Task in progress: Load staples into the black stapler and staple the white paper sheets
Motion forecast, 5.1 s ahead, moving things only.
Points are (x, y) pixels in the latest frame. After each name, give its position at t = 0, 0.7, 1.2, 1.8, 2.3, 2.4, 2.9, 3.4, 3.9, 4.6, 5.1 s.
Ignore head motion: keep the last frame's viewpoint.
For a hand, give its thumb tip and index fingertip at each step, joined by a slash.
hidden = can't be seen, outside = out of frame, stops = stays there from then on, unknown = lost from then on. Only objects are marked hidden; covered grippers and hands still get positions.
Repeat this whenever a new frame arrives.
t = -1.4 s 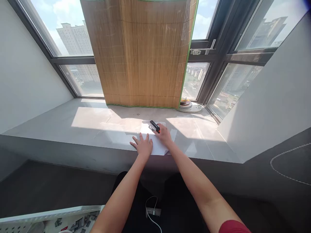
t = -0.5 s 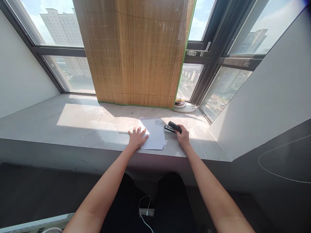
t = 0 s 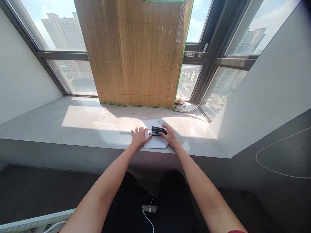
black stapler: (158, 131) (158, 133) (151, 130) (151, 131) (151, 133) (159, 135) stops
small strip of staples: hidden hidden hidden (131, 137) (131, 137) (131, 137) (138, 128) hidden hidden hidden hidden
left hand: (152, 136)/(148, 130) (135, 126)/(140, 127) (123, 133)/(133, 126) (122, 133)/(131, 125) (123, 133)/(132, 125) (123, 133)/(133, 125) (124, 131)/(134, 126) (126, 131)/(135, 127) (134, 126)/(135, 125) (135, 120)/(137, 120) (135, 130)/(136, 131)
right hand: (161, 131)/(161, 128) (166, 128)/(165, 129) (153, 132)/(150, 129) (152, 133)/(150, 130) (146, 132)/(148, 132) (134, 134)/(136, 135) (139, 127)/(139, 129) (179, 118)/(179, 116) (175, 132)/(175, 134) (174, 132)/(174, 134) (171, 131)/(171, 133)

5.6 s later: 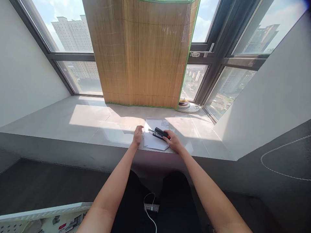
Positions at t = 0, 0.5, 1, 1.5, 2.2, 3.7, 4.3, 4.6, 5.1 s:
black stapler: (161, 134) (162, 136) (163, 135) (163, 135) (162, 135) (177, 130) stops
white paper sheets: (156, 135) (156, 135) (156, 135) (156, 135) (156, 135) (159, 141) (160, 142) (161, 143) (164, 144)
left hand: (142, 126)/(143, 128) (149, 131)/(151, 128) (152, 132)/(153, 132) (153, 133)/(154, 134) (149, 136)/(150, 130) (154, 122)/(155, 123) (166, 136)/(170, 132) (169, 140)/(172, 134) (171, 141)/(174, 135)
right hand: (164, 136)/(163, 132) (165, 137)/(164, 133) (165, 137)/(164, 133) (166, 137)/(164, 133) (166, 136)/(164, 133) (181, 132)/(177, 126) (178, 131)/(175, 125) stops

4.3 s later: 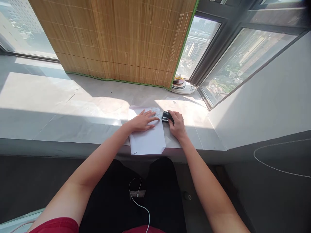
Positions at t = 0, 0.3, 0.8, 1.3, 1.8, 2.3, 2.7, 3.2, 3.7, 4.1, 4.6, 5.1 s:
black stapler: (168, 117) (167, 117) (167, 117) (167, 117) (167, 118) (168, 118) (170, 116) (174, 114) (150, 118) (148, 123) (146, 122) (178, 123)
white paper sheets: (147, 133) (148, 134) (152, 134) (151, 133) (151, 134) (151, 134) (150, 133) (150, 135) (150, 135) (150, 135) (149, 135) (180, 134)
left hand: (155, 126)/(160, 121) (158, 130)/(162, 123) (160, 130)/(164, 123) (160, 129)/(166, 123) (161, 130)/(167, 123) (161, 130)/(167, 123) (160, 129)/(166, 123) (146, 114)/(149, 108) (105, 114)/(101, 109) stops
right hand: (170, 119)/(167, 111) (170, 119)/(166, 110) (171, 119)/(165, 110) (173, 120)/(165, 112) (172, 121)/(165, 112) (172, 123)/(162, 114) (176, 120)/(171, 110) (176, 118)/(177, 114) (153, 122)/(155, 120) (163, 119)/(165, 123) (149, 126)/(149, 122) (176, 129)/(178, 126)

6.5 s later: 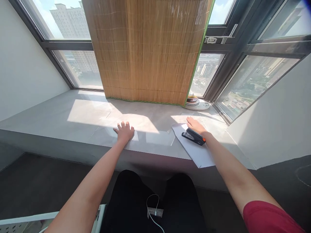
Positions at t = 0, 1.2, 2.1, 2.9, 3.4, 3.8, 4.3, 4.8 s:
black stapler: (193, 137) (193, 137) (193, 137) (166, 132) stops
white paper sheets: (197, 145) (140, 138) (163, 141) stops
left hand: (131, 127)/(128, 123) (129, 125)/(126, 123) (126, 126)/(127, 123) (150, 137)/(151, 131) (153, 139)/(150, 131) (156, 140)/(155, 134) (156, 140)/(155, 134) (149, 131)/(150, 127)
right hand: (188, 123)/(185, 118) (141, 119)/(137, 114) (164, 126)/(160, 125) (170, 137)/(168, 131) (176, 133)/(175, 133) (181, 133)/(181, 139) (179, 132)/(182, 138) (168, 135)/(168, 132)

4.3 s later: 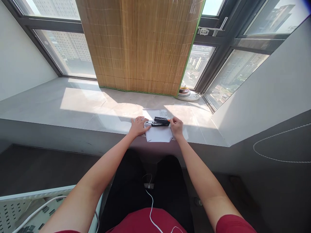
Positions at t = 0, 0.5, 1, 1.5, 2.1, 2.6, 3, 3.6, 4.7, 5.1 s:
black stapler: (160, 122) (160, 119) (152, 123) (158, 121) stops
small strip of staples: hidden hidden (141, 125) (138, 126) (156, 122) hidden hidden hidden hidden hidden
left hand: (150, 126)/(148, 121) (143, 118)/(144, 114) (137, 115)/(143, 110) (131, 118)/(138, 111) (140, 112)/(142, 111) (135, 119)/(131, 115) (135, 119)/(131, 115) (133, 118)/(131, 116) (144, 117)/(146, 118) (145, 118)/(148, 118)
right hand: (170, 119)/(172, 124) (160, 121)/(161, 118) (157, 127)/(152, 125) (157, 121)/(160, 119) (156, 121)/(155, 121) (180, 108)/(179, 109) (178, 109)/(178, 109) (177, 117)/(177, 118) (177, 117)/(175, 119) (158, 125)/(158, 120)

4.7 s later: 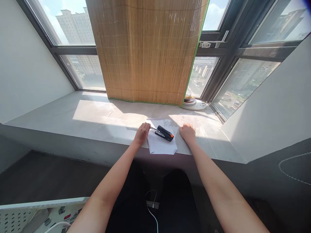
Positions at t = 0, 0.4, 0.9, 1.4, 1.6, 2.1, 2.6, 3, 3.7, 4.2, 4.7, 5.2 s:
black stapler: (164, 133) (162, 132) (163, 133) (164, 133) (165, 133) (165, 133) (167, 132) (166, 131) (166, 126) (179, 121) (176, 120) (171, 119)
white paper sheets: (162, 137) (162, 137) (162, 137) (162, 137) (162, 137) (162, 137) (162, 137) (162, 137) (161, 139) (162, 140) (163, 142) (165, 144)
left hand: (149, 127)/(150, 128) (150, 128)/(152, 128) (151, 128)/(154, 128) (154, 130)/(156, 130) (154, 131)/(156, 131) (151, 131)/(154, 131) (160, 137)/(162, 124) (156, 129)/(159, 127) (160, 118)/(160, 120) (160, 117)/(160, 118) (168, 122)/(169, 120) (173, 132)/(175, 126)
right hand: (183, 127)/(181, 129) (162, 135)/(163, 131) (163, 135)/(164, 132) (164, 135)/(163, 132) (164, 135)/(163, 131) (164, 135)/(163, 131) (164, 134)/(165, 131) (163, 135)/(164, 131) (166, 134)/(166, 130) (182, 125)/(182, 123) (178, 126)/(176, 121) (177, 124)/(173, 120)

